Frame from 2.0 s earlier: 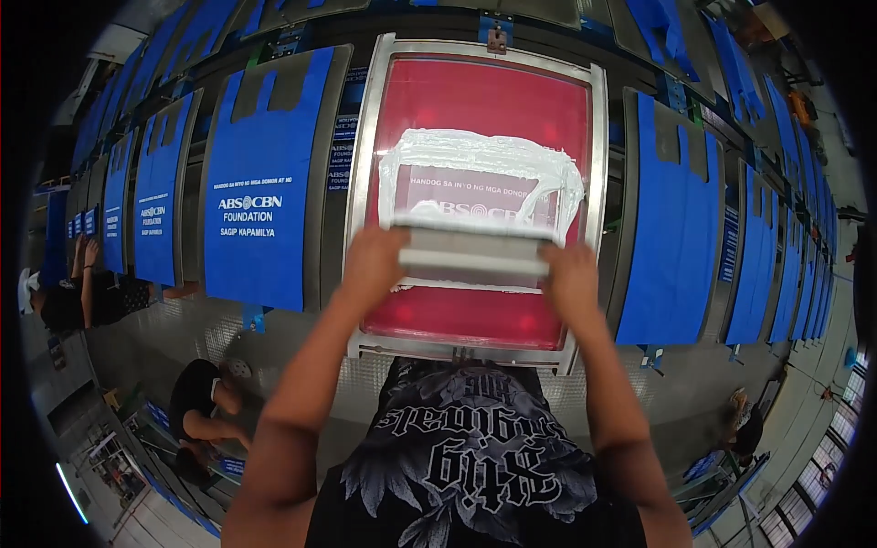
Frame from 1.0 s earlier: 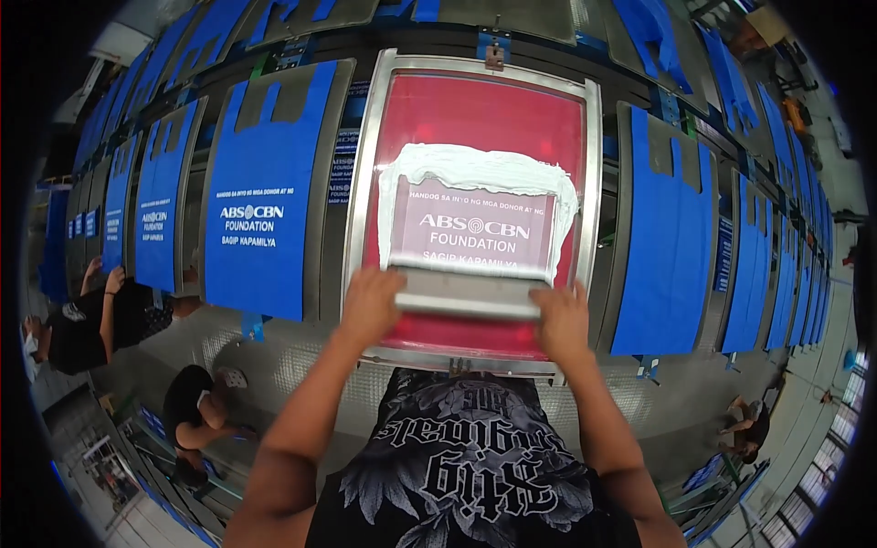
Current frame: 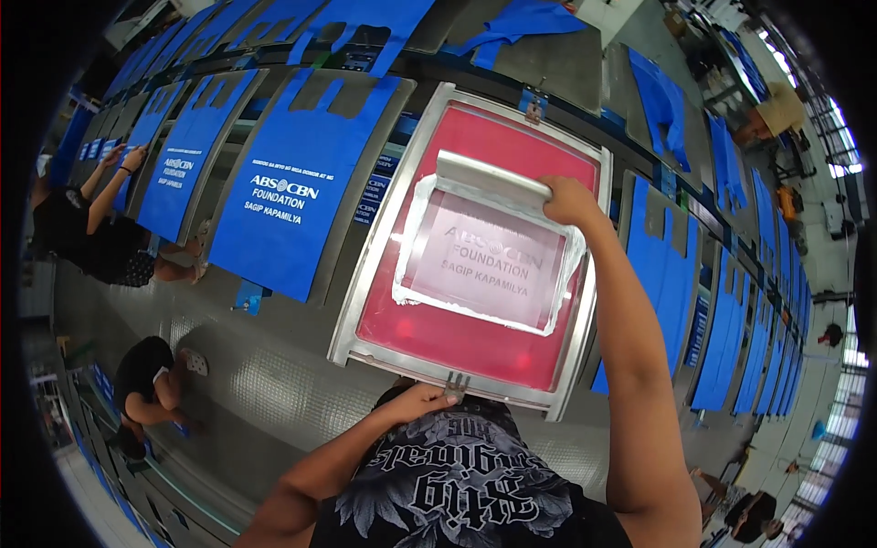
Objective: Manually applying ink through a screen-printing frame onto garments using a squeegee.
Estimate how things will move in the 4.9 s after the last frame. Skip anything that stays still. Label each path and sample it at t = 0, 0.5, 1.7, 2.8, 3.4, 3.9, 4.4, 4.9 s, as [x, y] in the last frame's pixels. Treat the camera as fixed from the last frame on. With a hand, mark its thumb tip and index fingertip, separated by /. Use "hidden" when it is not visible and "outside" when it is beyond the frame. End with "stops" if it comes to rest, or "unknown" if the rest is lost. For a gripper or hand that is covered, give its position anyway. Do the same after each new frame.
aluminum screen-printing frame with red mesh: [485, 247] [493, 242] [552, 255] [642, 309] [642, 312] [649, 307] stops
metal-handled squeegee: [495, 179] [468, 330] [554, 306] [641, 334] [636, 341] [649, 367] [644, 340] [656, 308]
left hand: [453, 399]/[445, 412] [462, 395]/[452, 414] [415, 295]/[402, 279] [571, 329]/[552, 316] [568, 332]/[550, 320] [616, 360]/[621, 347] [603, 345]/[617, 326] [625, 301]/[628, 292]
right hand: [553, 205]/[541, 184] [518, 363]/[508, 337] [615, 340]/[620, 324] [681, 356]/[683, 343] [677, 363]/[680, 347] [675, 383]/[675, 370] [674, 361]/[672, 348] [685, 327]/[682, 314]

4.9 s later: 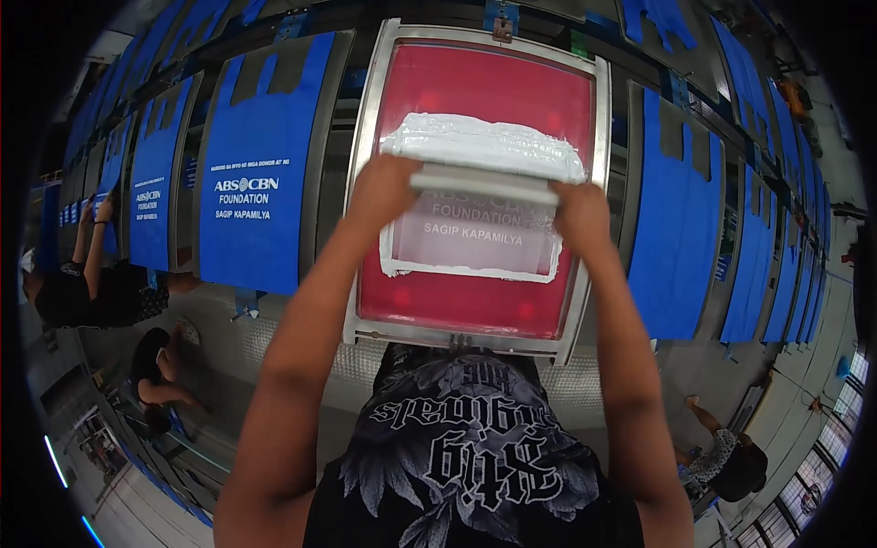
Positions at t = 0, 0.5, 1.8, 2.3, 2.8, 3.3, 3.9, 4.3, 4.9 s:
metal-handled squeegee: [484, 186] [482, 199] [483, 141] [474, 120] [456, 253] [477, 256] [478, 225] [502, 234] [497, 220]
left hand: [414, 187]/[414, 175] [407, 208]/[409, 186] [418, 155]/[408, 131] [462, 357]/[463, 364] [467, 362]/[462, 378] [463, 346]/[453, 361] [340, 252]/[335, 235] [381, 240]/[378, 224] [386, 234]/[380, 223]
right hand: [567, 209]/[554, 190] [566, 223]/[553, 201] [565, 166]/[551, 149] [554, 141]/[537, 115] [527, 275]/[506, 247] [562, 283]/[566, 258] [566, 251]/[568, 238] [572, 264]/[578, 250] [568, 243]/[572, 228]

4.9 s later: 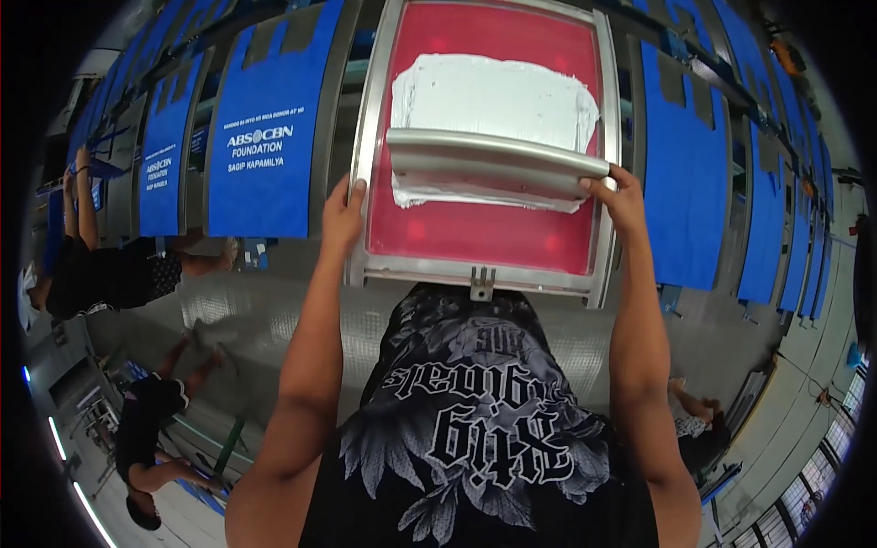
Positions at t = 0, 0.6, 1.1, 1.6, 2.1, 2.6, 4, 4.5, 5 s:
metal-handled squeegee: [496, 160] [496, 167] [499, 159] [489, 215] [496, 111] [500, 103] [502, 59] [492, 63] [481, 210]
left hand: [363, 183]/[357, 173] [370, 185]/[360, 173] [416, 156]/[416, 138] [404, 234]/[413, 202] [428, 116]/[426, 103] [435, 104]/[427, 94] [446, 206]/[429, 207] [492, 308]/[487, 324] [487, 292]/[480, 310]
right hand: [583, 184]/[587, 169] [582, 191]/[585, 175] [588, 193]/[575, 171] [582, 238]/[567, 210] [587, 140]/[569, 120] [585, 133]/[570, 115] [593, 81]/[575, 63] [564, 80]/[541, 60] [551, 233]/[537, 202]

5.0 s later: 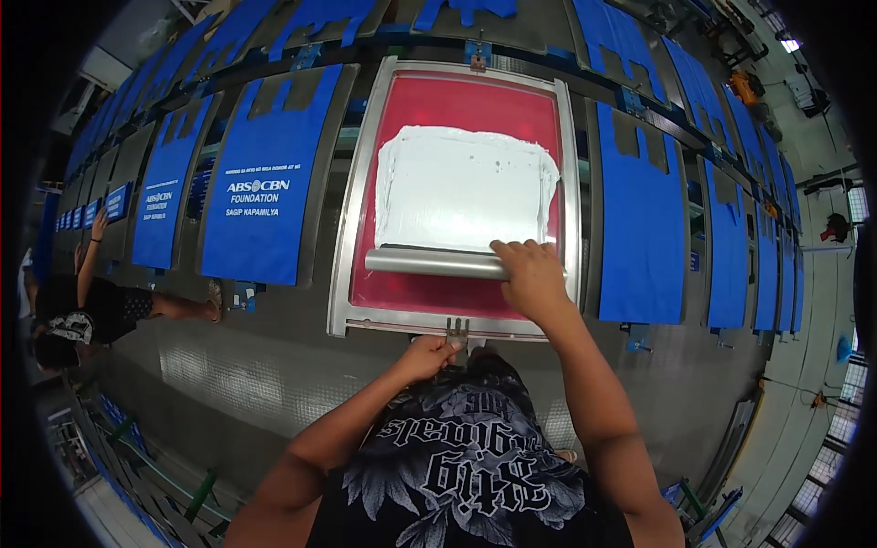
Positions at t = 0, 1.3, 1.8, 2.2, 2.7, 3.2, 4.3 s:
aluminum screen-printing frame with red mesh: [465, 189] [623, 226] [627, 229] [624, 226] [631, 233] [636, 227] [636, 227]
metal-handled squeegee: [451, 263] [633, 264] [639, 252] [631, 249] [637, 254] [650, 288] [646, 209]
left hand: [459, 342]/[452, 360] [534, 266]/[518, 256] [559, 264]/[542, 255] [553, 257]/[537, 253] [562, 258]/[544, 254] [619, 278]/[619, 256] [615, 206]/[613, 194]
right hand: [514, 281]/[500, 254] [683, 283]/[681, 272] [684, 266]/[683, 254] [680, 263]/[677, 254] [684, 268]/[681, 258] [684, 298]/[679, 285] [683, 230]/[675, 215]

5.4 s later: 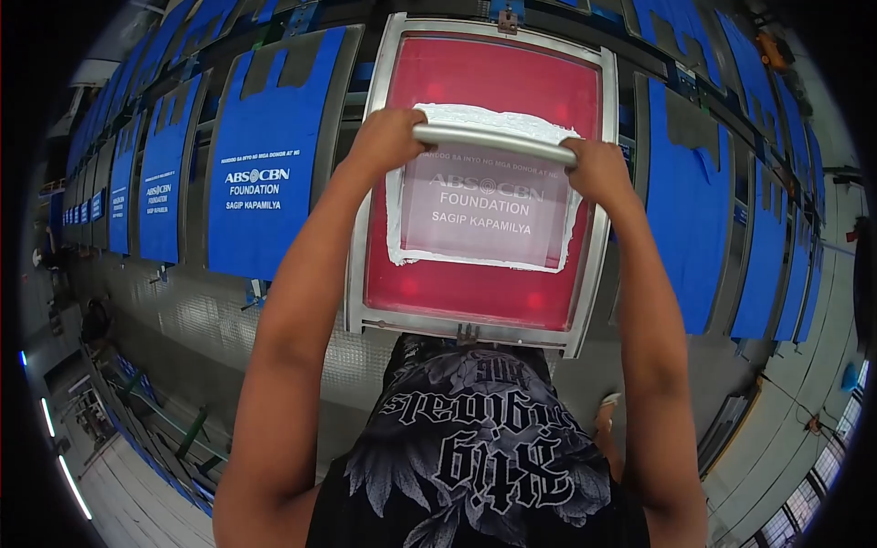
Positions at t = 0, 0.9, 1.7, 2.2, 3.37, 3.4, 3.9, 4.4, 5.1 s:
aluminum screen-printing frame with red mesh: [486, 178] [486, 178] [476, 176] [474, 179] [671, 232] stops
metal-handled squeegee: [495, 144] [491, 106] [459, 250] [469, 256] [674, 273] [673, 272] [675, 256] [674, 260] [680, 295]
left hand: [430, 152]/[421, 135] [431, 255]/[417, 246] [477, 354]/[470, 371] [461, 341]/[449, 358] [583, 277]/[570, 261] [585, 278]/[573, 263] [586, 262]/[568, 250] [592, 260]/[574, 248] [637, 299]/[642, 277]
right hand: [576, 169]/[563, 155] [586, 130]/[570, 108] [539, 270]/[519, 249] [558, 279]/[562, 254] [722, 295]/[721, 280] [722, 292]/[721, 278] [723, 279]/[720, 267] [721, 282]/[719, 269] [715, 314]/[709, 298]

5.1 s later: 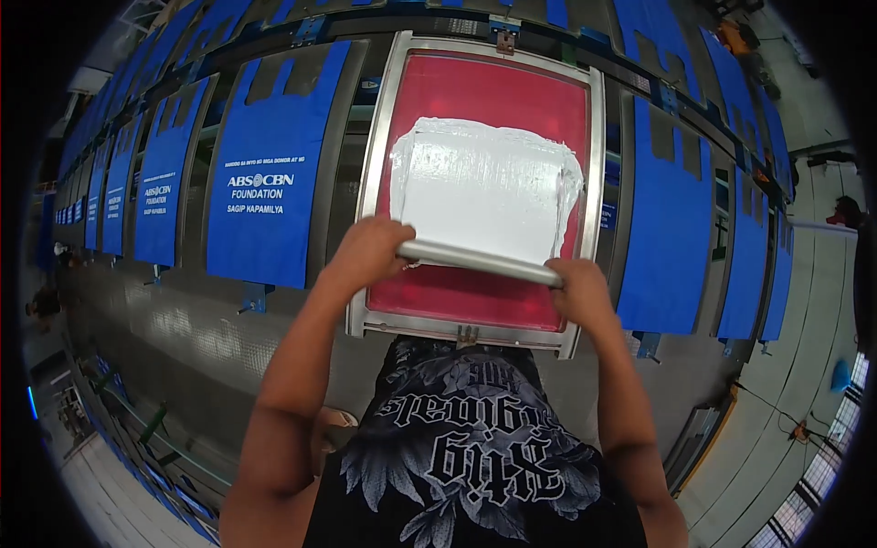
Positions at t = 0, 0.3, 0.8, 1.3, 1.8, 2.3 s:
metal-handled squeegee: [480, 262] [493, 169] [477, 275] [479, 285] [481, 286] [482, 269]
left hand: [402, 264]/[406, 240] [422, 185]/[428, 167] [404, 284]/[412, 264] [401, 283]/[413, 269] [398, 285]/[416, 269] [403, 272]/[410, 256]
right hand: [562, 292]/[550, 271] [566, 197]/[559, 180] [553, 297]/[542, 275] [555, 301]/[541, 279] [556, 309]/[544, 288] [563, 290]/[550, 271]

